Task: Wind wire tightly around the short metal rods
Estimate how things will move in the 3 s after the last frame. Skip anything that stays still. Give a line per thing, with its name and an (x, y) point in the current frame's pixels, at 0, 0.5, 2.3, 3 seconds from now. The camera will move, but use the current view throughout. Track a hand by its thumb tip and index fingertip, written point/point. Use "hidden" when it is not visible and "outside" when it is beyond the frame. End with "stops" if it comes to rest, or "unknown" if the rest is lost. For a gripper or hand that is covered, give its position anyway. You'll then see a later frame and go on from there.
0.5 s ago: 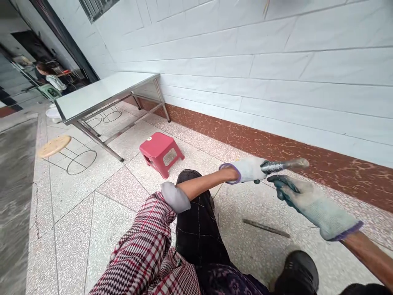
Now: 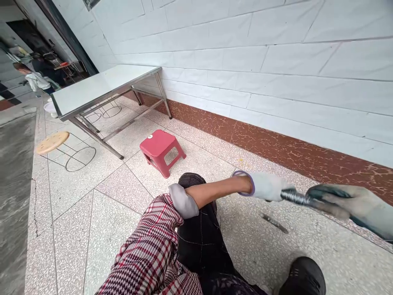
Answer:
metal rod with wire coil: (301, 199) (273, 177) (296, 173) (286, 182)
bare short metal rod: hidden hidden (294, 219) (282, 224)
left hand: (273, 200)/(276, 204) (270, 178)/(272, 182) (291, 184)/(295, 181) (275, 187)/(281, 185)

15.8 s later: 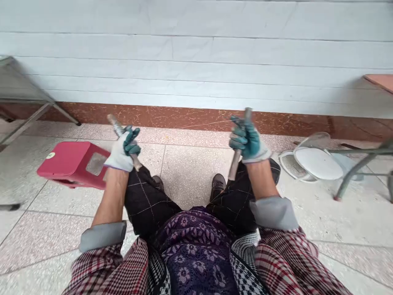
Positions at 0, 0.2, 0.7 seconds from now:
metal rod with wire coil: (123, 139) (132, 142) (137, 145)
bare short metal rod: (240, 144) (253, 150) (273, 164)
left hand: (132, 131)/(130, 130) (141, 133)/(140, 131) (150, 141)/(146, 132)
right hand: (239, 116)/(224, 122) (265, 120)/(246, 125) (289, 138)/(281, 150)

